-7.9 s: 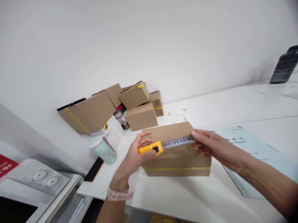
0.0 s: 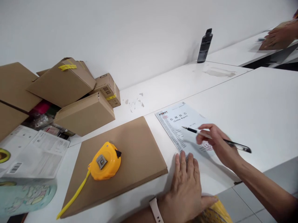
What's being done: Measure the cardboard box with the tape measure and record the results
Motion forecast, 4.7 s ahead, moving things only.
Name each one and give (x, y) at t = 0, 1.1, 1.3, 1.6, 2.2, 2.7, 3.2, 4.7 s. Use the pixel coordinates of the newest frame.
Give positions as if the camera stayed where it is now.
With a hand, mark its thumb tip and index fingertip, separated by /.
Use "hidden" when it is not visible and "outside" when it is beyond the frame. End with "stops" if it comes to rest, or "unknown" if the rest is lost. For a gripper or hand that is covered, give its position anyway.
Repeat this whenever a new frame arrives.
black and clear pen: (217, 139) (213, 139) (212, 140) (212, 141) (211, 141) (212, 140) stops
left hand: (226, 203)/(198, 160) (221, 199)/(195, 158) stops
right hand: (206, 128)/(197, 132) (185, 141)/(190, 147) (185, 143)/(193, 149) (185, 143)/(192, 149) (185, 145)/(192, 150) (185, 143)/(193, 149) (187, 144)/(193, 149) (188, 143)/(194, 148)

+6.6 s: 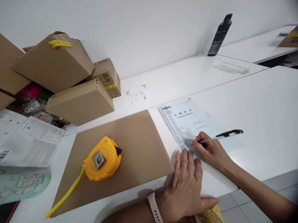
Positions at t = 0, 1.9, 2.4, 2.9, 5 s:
yellow tape measure: (102, 159) hidden hidden (57, 161) hidden
black and clear pen: (217, 138) (200, 140) stops

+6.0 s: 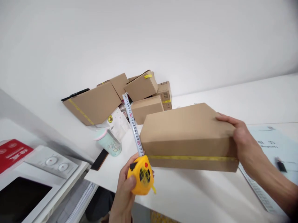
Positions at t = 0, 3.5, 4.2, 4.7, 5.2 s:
yellow tape measure: (141, 175) outside (200, 194) (218, 185) (223, 173)
black and clear pen: (283, 169) (283, 169) (291, 178) outside outside
plain cardboard box with yellow tape along its side: (189, 138) (175, 142) stops
right hand: (227, 123)/(215, 117) outside/(289, 194) (272, 175)/(283, 177) outside/(296, 170) outside/(295, 164)

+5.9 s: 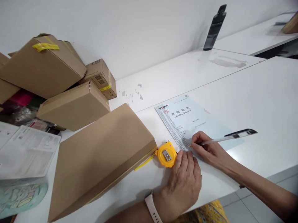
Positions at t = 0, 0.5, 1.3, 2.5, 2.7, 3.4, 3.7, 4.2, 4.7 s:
right hand: (189, 142)/(193, 145) (187, 145)/(199, 150) (189, 145)/(198, 151) (188, 143)/(198, 149) stops

